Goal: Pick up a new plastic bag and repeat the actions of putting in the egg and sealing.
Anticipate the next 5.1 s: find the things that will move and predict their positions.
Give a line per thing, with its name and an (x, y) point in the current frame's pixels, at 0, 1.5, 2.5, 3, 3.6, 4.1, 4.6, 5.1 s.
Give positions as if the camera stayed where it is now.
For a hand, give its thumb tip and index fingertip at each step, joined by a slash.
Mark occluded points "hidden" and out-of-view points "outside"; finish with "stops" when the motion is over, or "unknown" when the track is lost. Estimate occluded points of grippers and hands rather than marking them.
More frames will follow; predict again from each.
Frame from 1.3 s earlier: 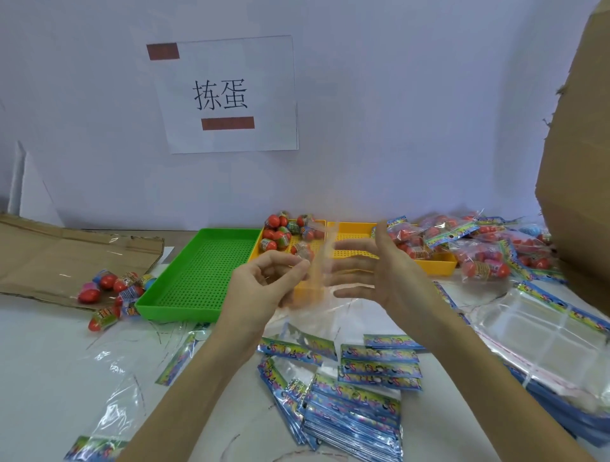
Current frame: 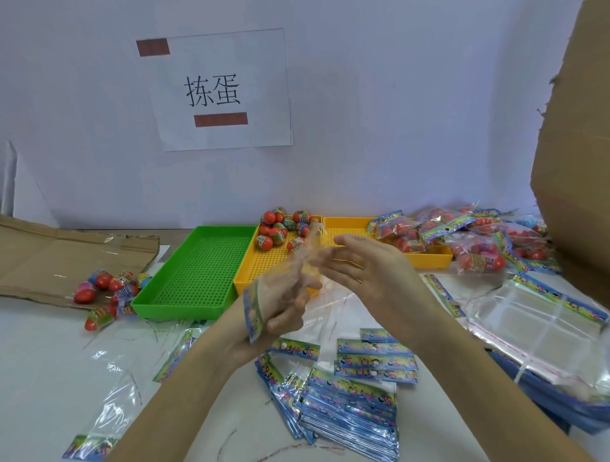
clear plastic bag with colorful header: (284, 284) (305, 282) (314, 286) (275, 265) (273, 265) (292, 280) (290, 282) (295, 293)
red toy egg with wrapper: hidden hidden hidden (298, 254) (319, 241) (339, 229) (309, 246) (298, 276)
left hand: (304, 262)/(320, 285) (311, 278)/(300, 252) (330, 322)/(320, 253) (277, 270)/(267, 263) (277, 270)/(264, 262) (306, 289)/(293, 272) (304, 285)/(291, 262) (315, 290)/(301, 267)
right hand: (342, 236)/(328, 241) (331, 265)/(316, 275) (317, 275)/(298, 279) (337, 253)/(324, 242) (297, 250)/(299, 236) (338, 234)/(348, 218) (312, 257)/(311, 236) (310, 268)/(303, 261)

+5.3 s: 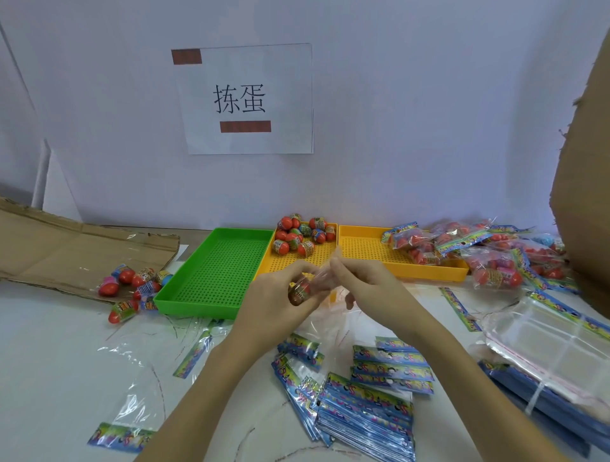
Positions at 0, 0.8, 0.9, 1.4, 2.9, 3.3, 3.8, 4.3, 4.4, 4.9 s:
clear plastic bag with colorful header: (313, 300) (281, 267) (289, 271) (313, 280) (314, 295) (310, 298) (310, 304) (318, 295) (320, 291) (320, 289)
red toy egg with wrapper: (305, 248) (329, 250) (332, 250) (347, 252) (327, 281) (320, 291) (324, 294) stops
left hand: (330, 290)/(321, 277) (283, 251)/(278, 249) (286, 264)/(283, 250) (310, 275)/(297, 251) (316, 274)/(320, 252) (317, 274)/(318, 253) (318, 270)/(321, 265) (320, 267)/(324, 267) (323, 279)/(330, 264) (328, 292)/(315, 261)
right hand: (332, 261)/(314, 281) (311, 256)/(298, 240) (314, 260)/(302, 255) (343, 252)/(343, 248) (328, 274)/(330, 264) (326, 301)/(329, 286) (339, 279)/(325, 281) (336, 281)/(329, 279) (340, 276)/(332, 274) (336, 273)/(328, 274)

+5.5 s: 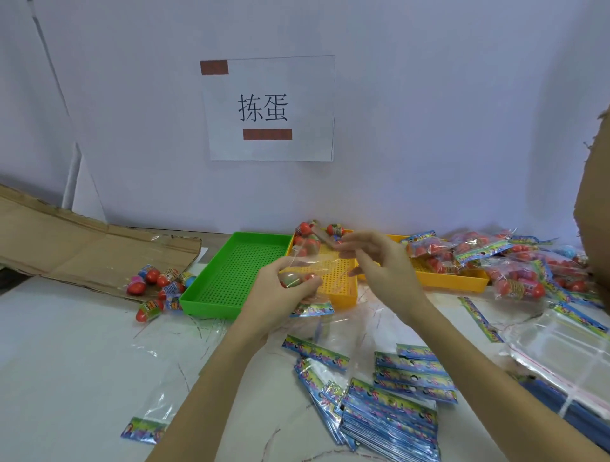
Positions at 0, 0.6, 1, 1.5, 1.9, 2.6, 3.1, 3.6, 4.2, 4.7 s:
clear plastic bag with colorful header: (315, 276) (289, 267) (312, 278) (320, 280) (325, 286) (327, 292) (333, 295) (341, 304) (332, 299) (295, 274)
red toy egg with wrapper: (292, 280) (297, 282) (301, 283) (305, 285) (314, 292) (314, 295) (317, 298) (319, 297) hidden hidden
red toy egg with wrapper: hidden hidden hidden hidden (333, 290) (338, 292) (341, 293) (353, 300) (341, 302) (304, 282)
red toy egg with wrapper: hidden hidden hidden (372, 226) (349, 245) (331, 278) (337, 272) (333, 277) (326, 278) (319, 277)
left hand: (322, 281)/(313, 264) (312, 257)/(300, 249) (322, 269)/(315, 267) (338, 281)/(326, 265) (349, 294)/(338, 266) (350, 310)/(343, 278) (351, 307)/(351, 282) (354, 294)/(346, 269) (336, 276)/(341, 275) (296, 251)/(291, 251)
right hand: (360, 251)/(347, 241) (302, 266)/(300, 248) (324, 254)/(321, 239) (366, 236)/(381, 217) (346, 258)/(352, 235) (334, 286)/(342, 269) (345, 270)/(349, 260) (351, 264)/(331, 256) (340, 286)/(332, 258) (351, 265)/(337, 256)

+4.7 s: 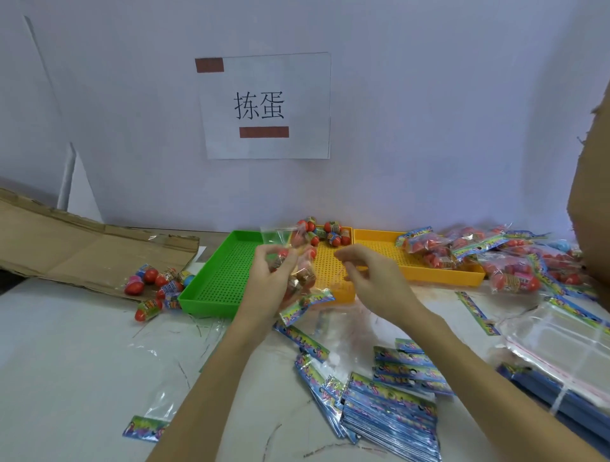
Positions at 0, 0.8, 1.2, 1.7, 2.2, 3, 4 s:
clear plastic bag with colorful header: (294, 271) (317, 280) (323, 286) (332, 285) (333, 286) (340, 300) (342, 321)
red toy egg with wrapper: hidden hidden hidden hidden hidden (328, 313) (333, 330)
red toy egg with wrapper: (303, 279) (323, 295) (327, 301) (338, 294) (337, 297) (354, 309) (357, 335)
red toy egg with wrapper: (318, 273) (306, 272) (307, 276) (325, 276) (324, 273) hidden (334, 308)
red toy egg with wrapper: (309, 253) (355, 254) (372, 226) (353, 246) (347, 255) (353, 280) (356, 304)
left hand: (295, 248)/(290, 249) (327, 263)/(319, 257) (328, 269)/(326, 256) (346, 276)/(344, 252) (340, 270)/(343, 248) (348, 270)/(346, 251) (333, 265)/(341, 267)
right hand: (350, 261)/(336, 253) (353, 249)/(349, 250) (385, 223)/(371, 223) (360, 248)/(354, 232) (350, 259)/(355, 246) (371, 240)/(372, 222) (344, 269)/(347, 258)

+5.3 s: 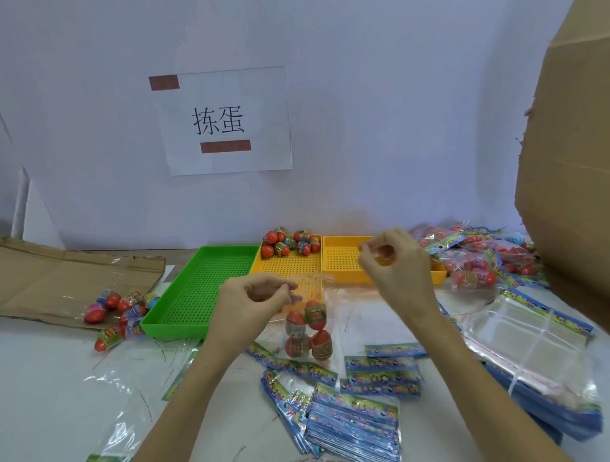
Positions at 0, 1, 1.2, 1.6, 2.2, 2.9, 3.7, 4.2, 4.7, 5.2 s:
clear plastic bag with colorful header: (305, 329) (313, 343) (311, 345) (297, 320) (301, 318) (304, 315) stops
red toy egg with wrapper: (297, 347) (301, 358) (297, 358) (293, 337) (294, 334) (297, 333) (298, 332) stops
red toy egg with wrapper: (321, 345) (326, 355) (322, 359) (314, 326) (318, 326) (318, 322) (320, 322) stops
red toy egg with wrapper: (295, 324) (302, 331) (299, 332) (292, 314) (296, 311) stops
red toy egg with wrapper: (315, 314) (321, 324) (321, 325) (305, 300) (310, 299) stops
left hand: (285, 289)/(295, 289) (299, 297)/(309, 287) (297, 299)/(308, 292) (272, 282)/(282, 280) (277, 279)/(286, 274) (283, 289)/(282, 279) (282, 290)/(278, 283) (282, 292)/(280, 285) (276, 297)/(281, 293) (273, 296)/(283, 293)
right hand: (362, 249)/(364, 252) (310, 285)/(309, 284) (321, 281)/(324, 282) (383, 264)/(386, 283) (345, 281)/(334, 299) (328, 279)/(323, 279) (326, 279)/(318, 283) (328, 283)/(322, 274) (331, 288)/(323, 281) (336, 291)/(324, 286)

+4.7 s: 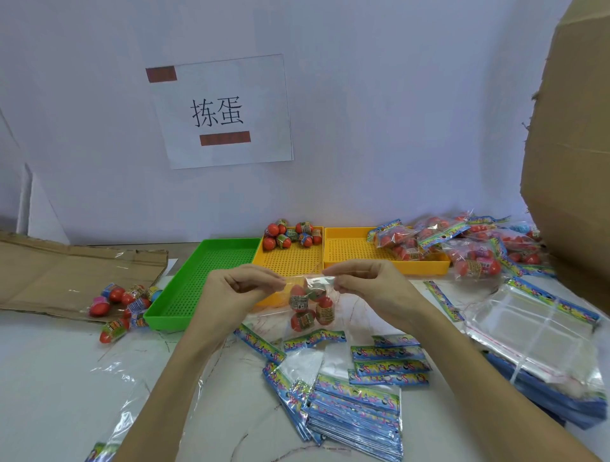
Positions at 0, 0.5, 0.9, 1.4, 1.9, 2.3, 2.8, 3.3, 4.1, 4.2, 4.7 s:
clear plastic bag with colorful header: (311, 310) (309, 308) (311, 305) (304, 304) (310, 301) (310, 293) (294, 263) (300, 255) (400, 222) stops
red toy egg with wrapper: (302, 321) (302, 319) (306, 317) (298, 307) (291, 298) (291, 288) (280, 256) (282, 253) hidden hidden hidden
red toy egg with wrapper: (324, 311) (324, 310) (324, 304) (313, 311) (301, 317) (299, 307) (282, 281) (292, 269) hidden hidden hidden
red toy egg with wrapper: (298, 299) (297, 298) (297, 297) (307, 292) (316, 286) (313, 278) (300, 250) (306, 242) hidden hidden hidden
red toy egg with wrapper: (315, 290) (313, 288) (311, 285) (318, 298) (325, 311) (324, 303) (305, 274) (315, 263) hidden hidden hidden
clear plastic bag with colorful header: hidden hidden hidden hidden hidden hidden hidden (375, 327) (384, 330) (387, 330) (374, 310)
left hand: (277, 288)/(282, 284) (274, 287)/(283, 284) (281, 289)/(283, 292) (301, 279)/(299, 276) (288, 270)/(286, 279) (283, 261)/(287, 270) (267, 254)/(281, 255) (294, 282)/(285, 247) (368, 357)/(380, 328) (369, 356)/(377, 327) (347, 311)/(349, 315)
right hand: (332, 279)/(324, 272) (337, 281)/(325, 277) (326, 276)/(322, 271) (316, 259)/(315, 250) (324, 266)/(334, 277) (326, 254)/(331, 264) (314, 271)/(313, 282) (333, 259)/(327, 271) (386, 258)/(374, 254) (379, 259)/(368, 256) (384, 242)/(371, 241)

